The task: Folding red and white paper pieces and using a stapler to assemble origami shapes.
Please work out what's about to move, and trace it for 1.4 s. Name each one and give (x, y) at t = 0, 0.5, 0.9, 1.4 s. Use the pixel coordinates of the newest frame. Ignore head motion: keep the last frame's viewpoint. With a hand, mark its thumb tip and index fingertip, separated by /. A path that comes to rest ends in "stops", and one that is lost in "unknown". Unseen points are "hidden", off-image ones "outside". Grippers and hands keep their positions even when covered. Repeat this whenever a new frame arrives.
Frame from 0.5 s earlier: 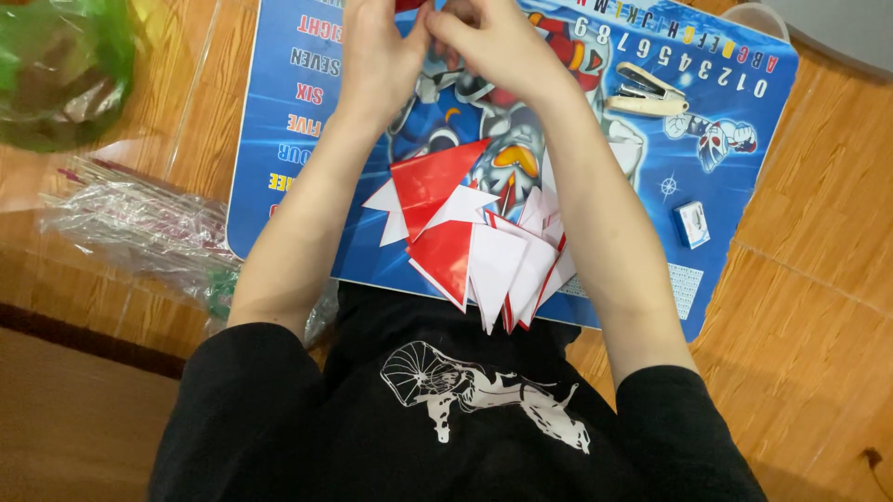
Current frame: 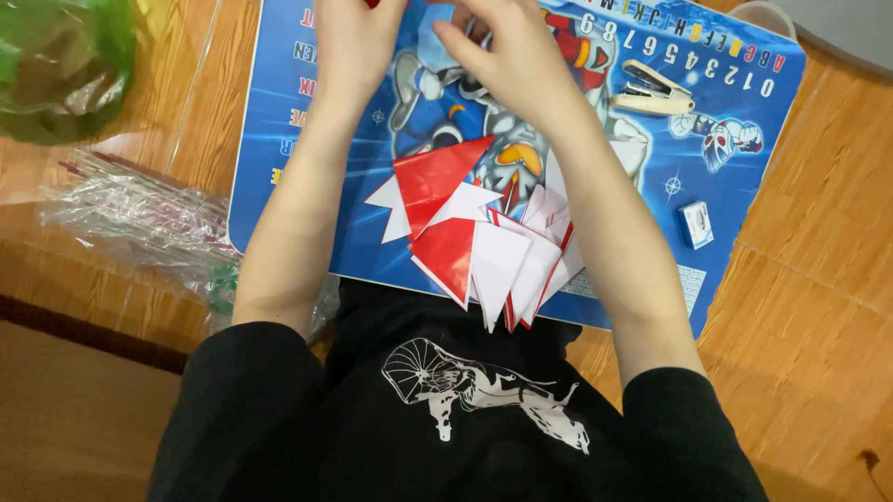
stack of folded red paper pieces: (395, 6) (372, 16) stops
red and white folded paper triangle: (434, 179) (442, 156) (514, 102) (592, 36)
right hand: (439, 42)/(434, 17) (498, 151)/(501, 138) (563, 107)/(560, 105) (638, 59)/(639, 44)

